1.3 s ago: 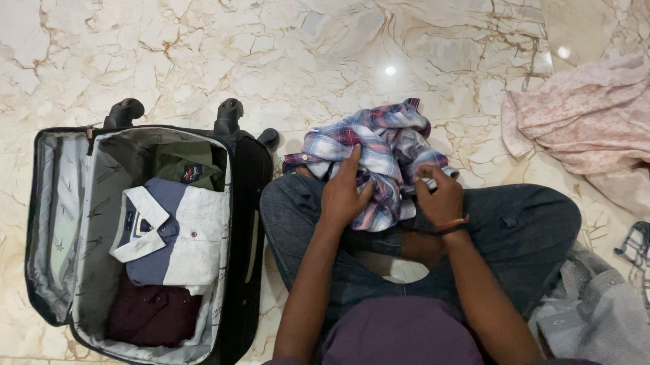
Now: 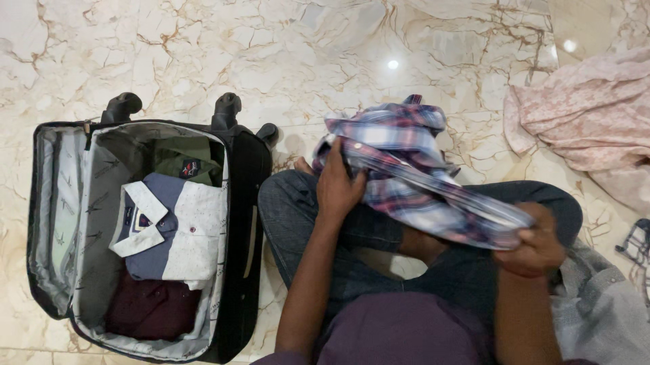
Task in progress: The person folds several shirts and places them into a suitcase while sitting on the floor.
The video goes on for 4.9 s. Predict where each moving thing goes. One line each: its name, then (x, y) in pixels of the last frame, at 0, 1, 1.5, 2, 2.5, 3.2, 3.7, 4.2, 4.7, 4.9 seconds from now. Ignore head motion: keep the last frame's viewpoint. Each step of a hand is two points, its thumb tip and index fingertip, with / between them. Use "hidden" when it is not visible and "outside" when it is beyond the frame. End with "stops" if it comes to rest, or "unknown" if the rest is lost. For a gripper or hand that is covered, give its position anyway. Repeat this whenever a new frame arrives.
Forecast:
red, white and blue plaid shirt: (406, 177) (488, 219) (464, 203) (478, 207) (472, 175) (397, 109) (404, 146) (408, 154) outside outside
left hand: (364, 172)/(333, 137) (435, 254)/(432, 246) (382, 196)/(387, 160) (403, 192)/(423, 166) (386, 352)/(425, 337) (392, 225)/(394, 210) (329, 263)/(319, 254) (299, 119)/(297, 116) outside outside

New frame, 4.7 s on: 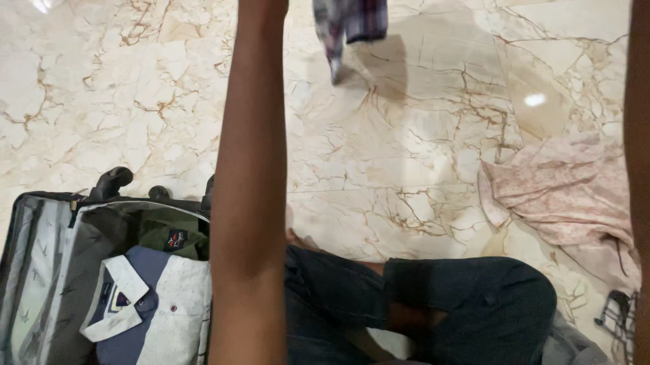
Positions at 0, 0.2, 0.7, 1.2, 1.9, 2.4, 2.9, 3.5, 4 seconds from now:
red, white and blue plaid shirt: (352, 20) (416, 30) (390, 116) (386, 133) (385, 142) (379, 138) (380, 144) (388, 160) (387, 157)
left hand: (301, 24)/outside (310, 66)/(304, 24) (301, 196)/(289, 170) (297, 215)/(301, 208) (375, 255)/(361, 220) (359, 239)/(345, 230) (367, 239)/(365, 230) (371, 239)/(369, 230) (381, 248)/(380, 240)
right hand: (452, 139)/(455, 127) (485, 93)/(491, 83) (438, 221)/(430, 204) (465, 216)/(461, 214) (391, 244)/(399, 229) (378, 236)/(382, 217) (400, 235)/(398, 228) (400, 248)/(406, 239) (393, 264)/(385, 256)

